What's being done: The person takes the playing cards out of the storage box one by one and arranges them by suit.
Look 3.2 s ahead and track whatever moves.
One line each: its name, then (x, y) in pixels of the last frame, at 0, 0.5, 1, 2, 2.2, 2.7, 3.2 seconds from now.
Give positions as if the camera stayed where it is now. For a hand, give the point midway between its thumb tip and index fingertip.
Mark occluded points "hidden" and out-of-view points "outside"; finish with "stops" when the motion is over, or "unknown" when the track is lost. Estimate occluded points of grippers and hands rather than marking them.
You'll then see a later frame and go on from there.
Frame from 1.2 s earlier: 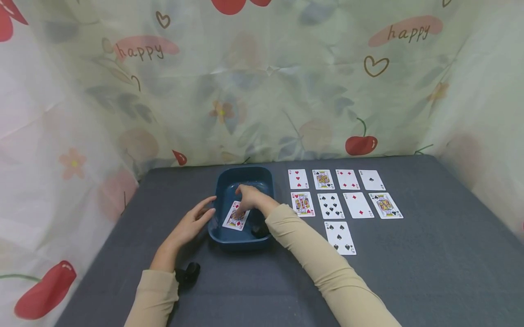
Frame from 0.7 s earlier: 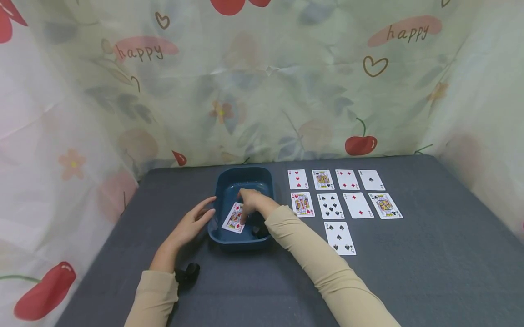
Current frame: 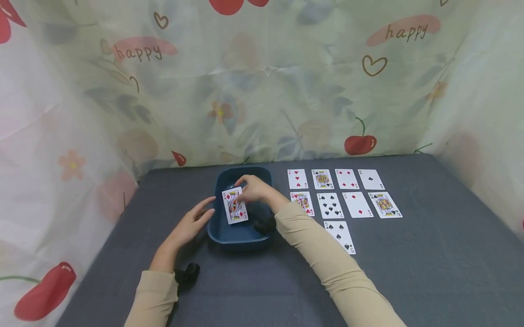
queen of diamonds playing card: (235, 205) (251, 196) (283, 192) (366, 220) (371, 227) (374, 234) (375, 235)
right hand: (238, 193) (252, 181) (285, 177) (360, 204) (364, 210) (367, 219) (370, 221)

